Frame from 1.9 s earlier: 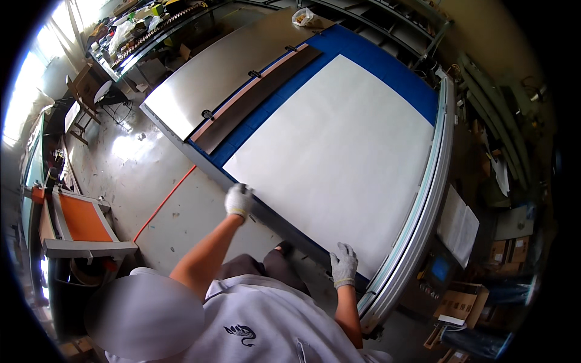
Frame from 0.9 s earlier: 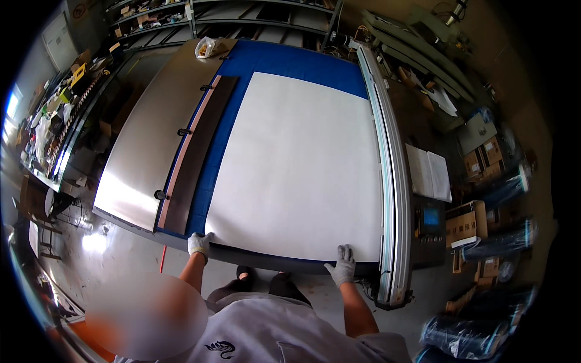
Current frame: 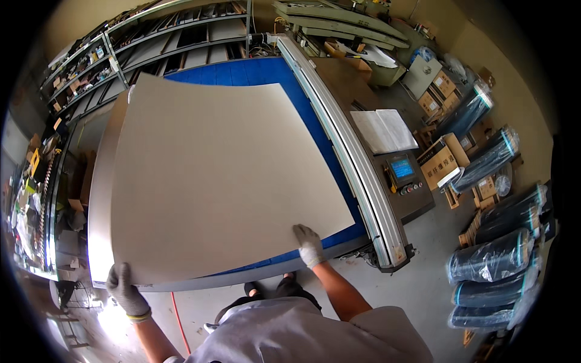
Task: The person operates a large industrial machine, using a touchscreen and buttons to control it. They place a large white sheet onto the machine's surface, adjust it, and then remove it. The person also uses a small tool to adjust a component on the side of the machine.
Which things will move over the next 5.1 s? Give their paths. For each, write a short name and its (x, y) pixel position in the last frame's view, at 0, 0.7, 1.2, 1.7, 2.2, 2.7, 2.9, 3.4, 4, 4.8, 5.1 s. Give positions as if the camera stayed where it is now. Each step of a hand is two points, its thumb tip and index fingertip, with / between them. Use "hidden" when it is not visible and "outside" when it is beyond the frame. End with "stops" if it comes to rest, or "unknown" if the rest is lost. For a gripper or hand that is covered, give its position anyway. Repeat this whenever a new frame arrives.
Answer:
large sheet, white on one side and dark brown on the other: (222, 177) (206, 200) (207, 116) (203, 131) (221, 153) (219, 169) (234, 169) (246, 170) (245, 170) (262, 180) (263, 175)
left hand: (123, 264)/(127, 263) (81, 236)/(75, 223) (106, 175)/(98, 173) (129, 214)/(123, 208) (113, 180)/(111, 169) (146, 255)/(143, 250) (150, 249)/(149, 241) (156, 255)/(163, 251) (187, 247)/(189, 250) (208, 266)/(210, 269) (216, 267)/(219, 270)
right hand: (300, 238)/(298, 226) (342, 180)/(343, 176) (325, 101)/(339, 90) (302, 151)/(306, 140) (324, 127)/(325, 123) (302, 207)/(305, 192) (310, 223)/(314, 207) (317, 239)/(320, 236) (292, 239)/(288, 247) (320, 243)/(321, 247) (325, 243)/(325, 247)

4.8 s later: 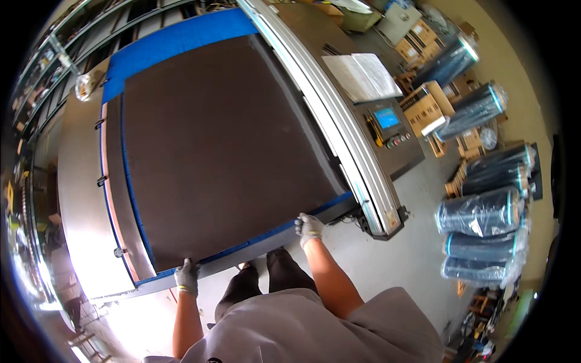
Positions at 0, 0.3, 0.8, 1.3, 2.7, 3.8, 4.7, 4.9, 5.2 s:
large sheet, white on one side and dark brown on the other: (222, 150) (222, 144) (220, 141) (224, 145) (260, 129) stops
left hand: (185, 257)/(188, 260) (193, 256)/(197, 259) (190, 257)/(194, 261) (191, 256)/(195, 259) (403, 214)/(402, 210) (400, 213)/(396, 213) (411, 189)/(407, 188) (413, 186)/(410, 183) (415, 181)/(411, 179)
right hand: (299, 212)/(301, 215) (306, 210)/(306, 214) (304, 208)/(307, 213) (305, 205)/(308, 211) (395, 195)/(391, 195) (380, 191)/(375, 190) (395, 148)/(394, 140) stops

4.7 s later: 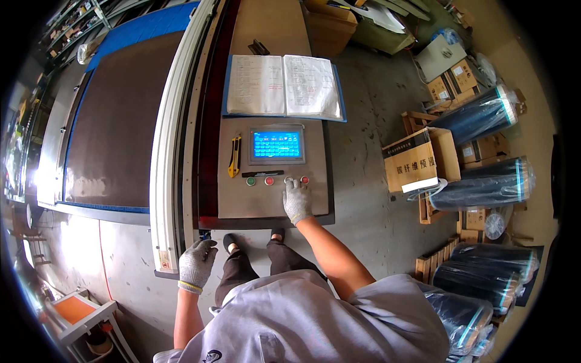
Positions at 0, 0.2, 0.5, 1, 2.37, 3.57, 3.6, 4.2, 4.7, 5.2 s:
long metal bar: (193, 118) (193, 118) (193, 118) (193, 118) (206, 96) (292, 87) (296, 87) (298, 102) (300, 94) (274, 84)
left hand: (215, 250)/(214, 245) (223, 248)/(221, 243) (229, 244)/(228, 238) (230, 247)/(227, 241) (212, 271)/(215, 266) (218, 234)/(216, 230) (226, 227)/(224, 222) (293, 147)/(295, 133) (289, 204)/(291, 198) (216, 214)/(221, 213)
right hand: (286, 191)/(290, 180) (285, 191)/(290, 180) (284, 193)/(289, 180) (284, 194)/(288, 180) (210, 235)/(213, 233) (337, 204)/(336, 205) (341, 200)/(340, 204) (318, 126)/(317, 127) (334, 165)/(331, 163) (233, 213)/(230, 216)

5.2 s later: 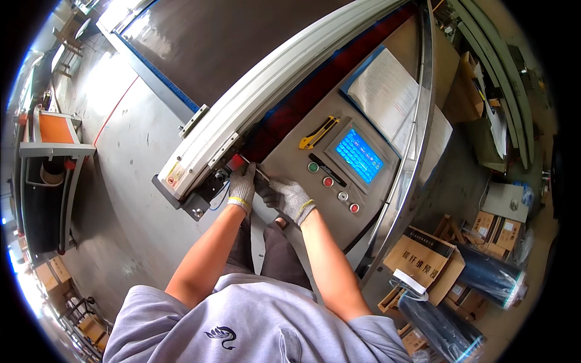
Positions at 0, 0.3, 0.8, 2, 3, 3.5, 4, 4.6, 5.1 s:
hex key: (256, 169) (256, 167) (256, 167) (252, 179) (258, 173) (261, 162) (260, 160) (285, 168) (286, 168)
left hand: (253, 164)/(257, 167) (252, 162)/(256, 166) (250, 163)/(256, 164) (246, 175)/(252, 176) (255, 168)/(260, 173) (256, 154)/(262, 159) (253, 153)/(260, 158) (266, 193)/(270, 195) (245, 207)/(245, 202)
right hand: (273, 180)/(266, 179) (270, 177)/(264, 177) (269, 181)/(268, 178) (263, 190)/(265, 186) (266, 193)/(264, 191) (271, 176)/(265, 174) (273, 175)/(271, 171) (293, 185)/(298, 182) (218, 169)/(220, 176)

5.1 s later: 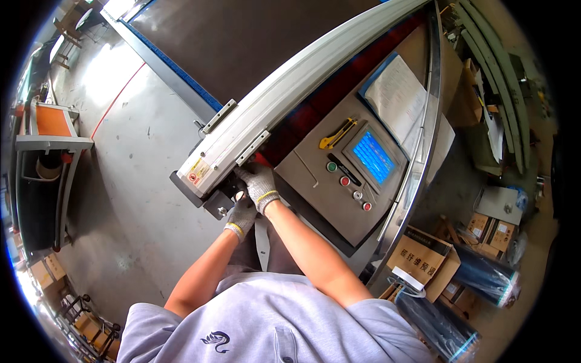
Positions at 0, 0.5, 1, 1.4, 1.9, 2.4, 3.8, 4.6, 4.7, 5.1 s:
small flat steel blade: hidden hidden (305, 192) hidden hidden hidden (396, 337) (434, 332) (436, 330) (432, 324)
left hand: (259, 205)/(258, 200) (241, 198)/(246, 192) (257, 205)/(261, 208) (267, 206)/(270, 208) (258, 205)/(263, 206) (270, 206)/(275, 206) (383, 342)/(377, 343) (428, 334)/(426, 333) (430, 333)/(427, 333) (427, 330)/(422, 331)
right hand: (236, 167)/(237, 173) (223, 187)/(226, 188) (299, 206)/(297, 210) (315, 193)/(322, 197) (264, 127)/(266, 133) (306, 99)/(311, 105) (395, 342)/(397, 342) (441, 330)/(440, 330) (443, 328)/(442, 327) (453, 317)/(449, 318)

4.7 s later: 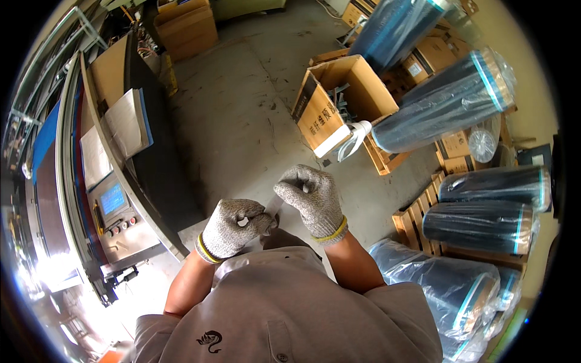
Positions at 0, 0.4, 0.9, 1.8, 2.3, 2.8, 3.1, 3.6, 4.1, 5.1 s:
small flat steel blade: (273, 206) (220, 225) (146, 294) (107, 284) (92, 279) (86, 303) (83, 309) (83, 308) (86, 302) hidden
small flat steel blade: hidden (209, 267) (156, 286) (118, 296) (84, 271) (81, 292) (81, 303) (79, 304) (83, 298) (88, 308)
left hand: (269, 221)/(270, 224) (216, 243)/(221, 248) (135, 293)/(154, 286) (118, 298)/(116, 290) (87, 279)/(89, 276) (79, 298)/(82, 299) (79, 306)/(84, 303) (83, 313)/(86, 310) (86, 306)/(88, 303) (87, 307)/(83, 300)
right hand: (274, 188)/(278, 188) (235, 171)/(235, 179) (137, 287)/(139, 286) (126, 253)/(129, 253) (88, 279)/(92, 278) (89, 308)/(93, 312) (87, 314)/(90, 318) (89, 313)/(92, 316) (92, 312)/(94, 310) (116, 279)/(119, 275)

